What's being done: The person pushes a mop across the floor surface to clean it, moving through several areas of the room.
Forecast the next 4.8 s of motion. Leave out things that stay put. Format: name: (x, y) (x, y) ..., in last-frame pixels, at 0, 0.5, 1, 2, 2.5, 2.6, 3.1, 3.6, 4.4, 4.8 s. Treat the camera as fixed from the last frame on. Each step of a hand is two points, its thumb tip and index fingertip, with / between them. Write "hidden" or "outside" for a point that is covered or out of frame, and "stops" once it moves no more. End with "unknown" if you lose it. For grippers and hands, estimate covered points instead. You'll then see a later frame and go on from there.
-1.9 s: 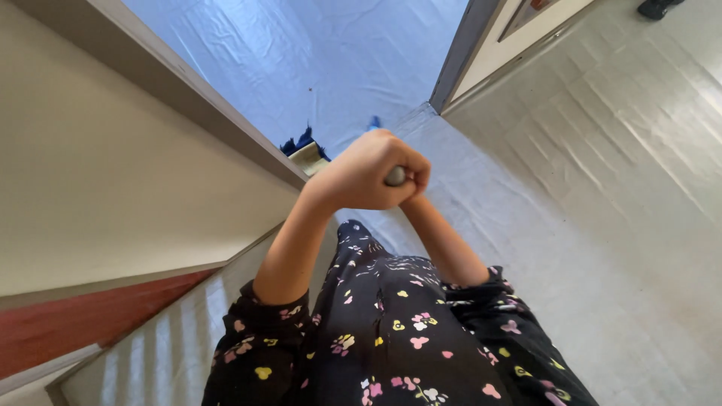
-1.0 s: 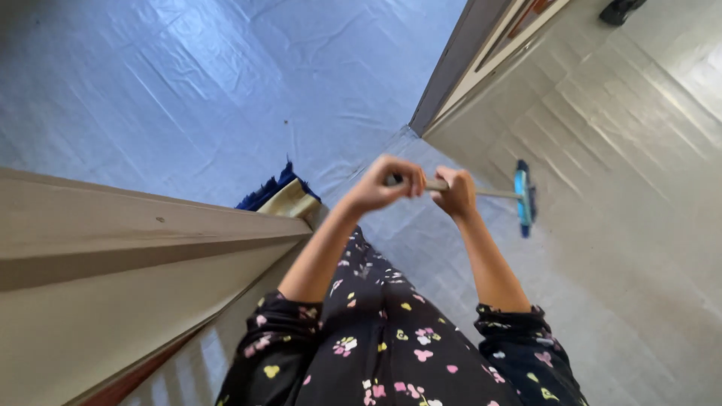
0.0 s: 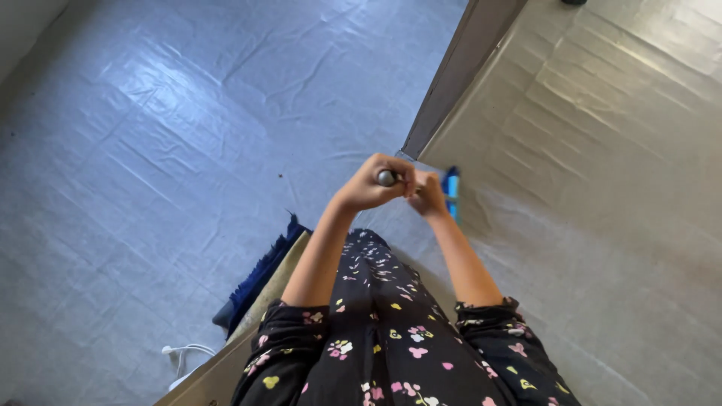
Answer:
blue-headed mop with silver handle: (426, 191) (348, 154) (186, 164) (245, 64) (5, 216) outside outside (53, 153) outside outside
left hand: (401, 188)/(408, 192) (303, 127)/(309, 131) (189, 152)/(196, 151) (197, 119)/(198, 116) outside outside outside outside outside outside
right hand: (403, 184)/(403, 183) (352, 157)/(352, 159) (178, 171)/(179, 176) (248, 105)/(245, 105) (57, 236)/(55, 233) (14, 258)/(17, 259) (45, 257)/(46, 257) (95, 191)/(96, 190) outside outside

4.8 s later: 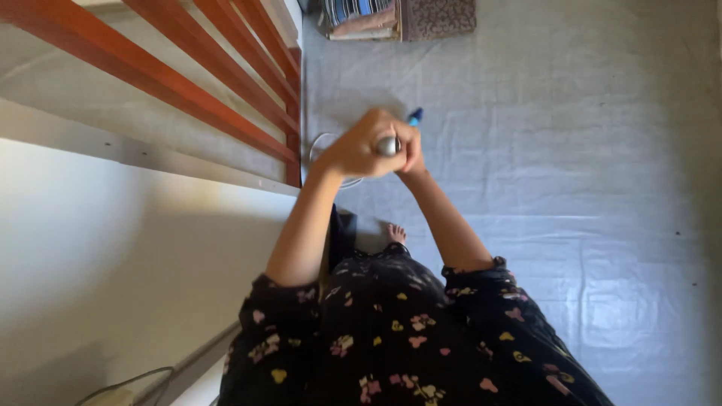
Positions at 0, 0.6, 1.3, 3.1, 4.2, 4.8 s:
blue-headed mop with silver handle: (393, 144) (438, 116) outside outside outside outside
left hand: (398, 159)/(401, 167) (379, 69)/(386, 75) outside outside outside outside
right hand: (380, 142)/(381, 140) (402, 110)/(402, 111) outside outside outside outside

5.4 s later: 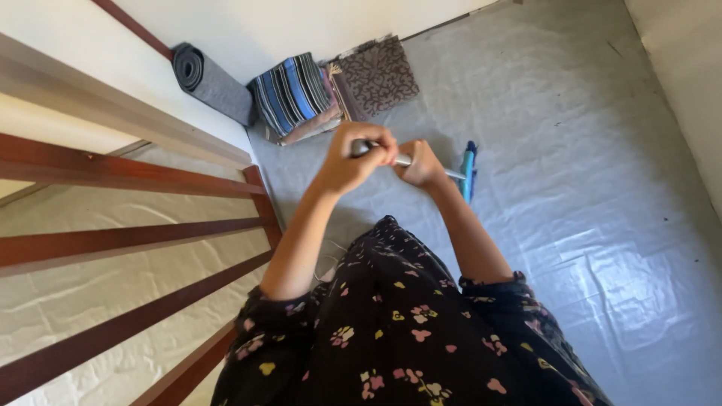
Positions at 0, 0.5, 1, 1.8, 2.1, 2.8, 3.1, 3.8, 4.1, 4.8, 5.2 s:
blue-headed mop with silver handle: (442, 170) (405, 156) (496, 173) (529, 64) (583, 114) outside outside (676, 13) outside outside (682, 51)
left hand: (382, 153)/(386, 163) (432, 163)/(433, 170) (493, 152)/(494, 160) (575, 56)/(573, 57) (568, 40)/(569, 44) outside outside outside outside outside outside
right hand: (391, 165)/(397, 162) (389, 140)/(381, 134) (466, 164)/(470, 165) (500, 85)/(501, 85) (522, 108)/(525, 111) outside outside (598, 37)/(605, 42) outside (606, 27)/(605, 32) (618, 52)/(624, 58)

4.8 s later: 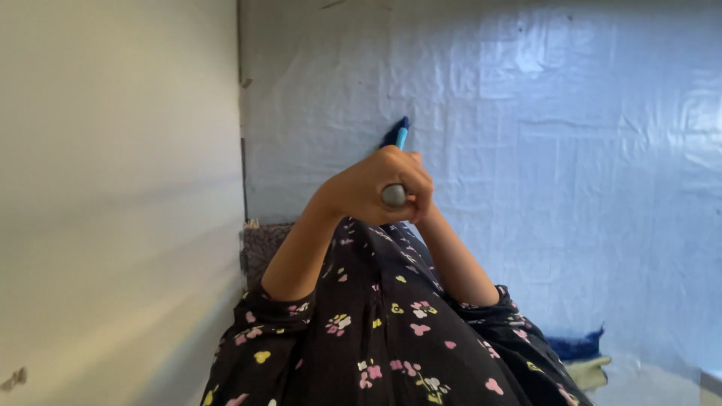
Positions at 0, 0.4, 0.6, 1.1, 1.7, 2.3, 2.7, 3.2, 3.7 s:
blue-headed mop with silver handle: (395, 180) (461, 169) (428, 159) (219, 95) (421, 43) outside outside outside outside
left hand: (411, 212)/(411, 217) (402, 176)/(407, 183) (338, 165)/(342, 173) (297, 145)/(299, 151) (371, 27)/(376, 33) outside outside outside outside
right hand: (380, 168)/(382, 168) (408, 163)/(417, 161) (374, 148)/(379, 151) (237, 109)/(246, 111) (376, 60)/(379, 52) outside outside (399, 4)/(405, 1) outside

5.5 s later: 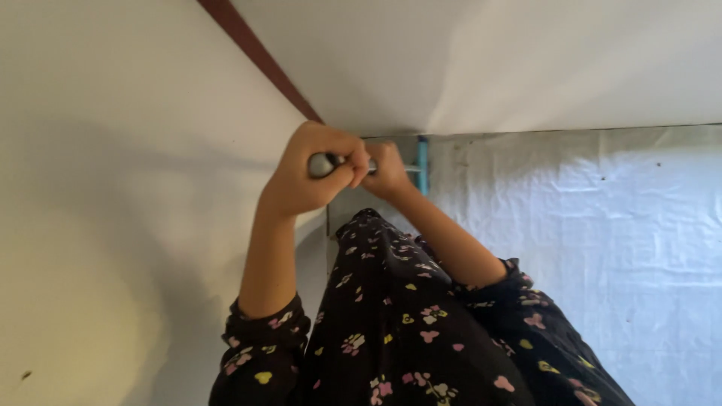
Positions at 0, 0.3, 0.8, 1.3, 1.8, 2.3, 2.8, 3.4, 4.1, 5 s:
blue-headed mop with silver handle: (384, 168) (404, 179) (513, 178) (584, 195) (551, 202) (613, 206) (615, 150) outside outside outside
left hand: (347, 171)/(350, 178) (420, 188)/(423, 193) (473, 186)/(476, 191) (569, 183)/(569, 195) (610, 235)/(610, 240) (565, 216)/(565, 224) outside outside outside outside
right hand: (348, 170)/(355, 161) (414, 186)/(411, 195) (458, 185)/(466, 174) (537, 177)/(548, 185) (497, 180)/(501, 180) (545, 185)/(556, 189) (564, 130)/(568, 123) (680, 156)/(678, 165) outside outside

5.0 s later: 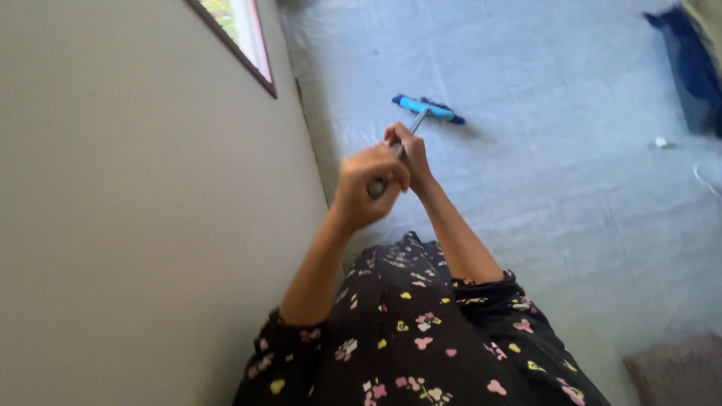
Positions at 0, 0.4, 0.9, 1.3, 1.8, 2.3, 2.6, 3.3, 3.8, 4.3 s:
blue-headed mop with silver handle: (412, 130) (457, 173) (462, 121) (619, 155) (586, 157) outside outside (617, 154) outside outside
left hand: (393, 179)/(398, 185) (501, 114)/(511, 124) (475, 211)/(472, 213) (670, 147)/(678, 165) (646, 247)/(642, 248) outside outside (681, 251)/(677, 252) outside outside
right hand: (385, 144)/(388, 141) (437, 156)/(441, 144) (447, 137)/(450, 138) (584, 172)/(583, 170) (557, 168)/(555, 169) (663, 183)/(665, 180) (680, 237)/(675, 236) (588, 168)/(586, 168) (706, 205)/(719, 216) (712, 231)/(720, 237)

